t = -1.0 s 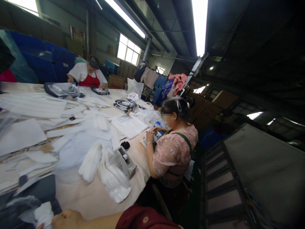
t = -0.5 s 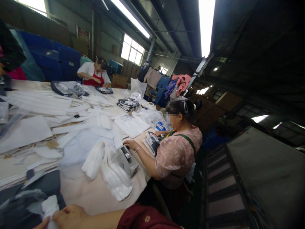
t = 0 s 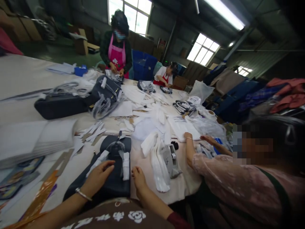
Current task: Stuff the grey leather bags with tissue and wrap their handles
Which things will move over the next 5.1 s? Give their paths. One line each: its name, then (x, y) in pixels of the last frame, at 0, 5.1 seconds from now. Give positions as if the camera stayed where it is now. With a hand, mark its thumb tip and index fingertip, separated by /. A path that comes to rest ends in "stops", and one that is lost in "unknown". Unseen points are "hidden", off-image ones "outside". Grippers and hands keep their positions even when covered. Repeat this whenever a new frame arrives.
left hand: (114, 166)/(114, 163) (88, 181)/(96, 171)
right hand: (134, 168)/(132, 169) (100, 176)/(102, 171)

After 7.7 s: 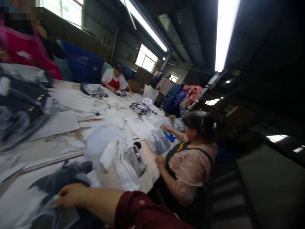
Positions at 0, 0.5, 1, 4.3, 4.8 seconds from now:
white foam wrapping sheet: hidden (53, 217) (61, 213) hidden hidden

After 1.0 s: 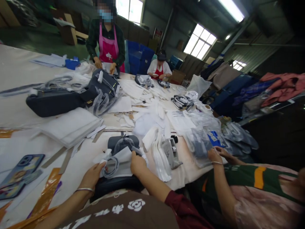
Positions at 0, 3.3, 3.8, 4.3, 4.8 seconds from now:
dark grey leather bag with wrapped handles: (119, 167) hidden hidden (132, 157) (119, 167)
white foam wrapping sheet: (118, 164) hidden hidden (124, 160) (122, 163)

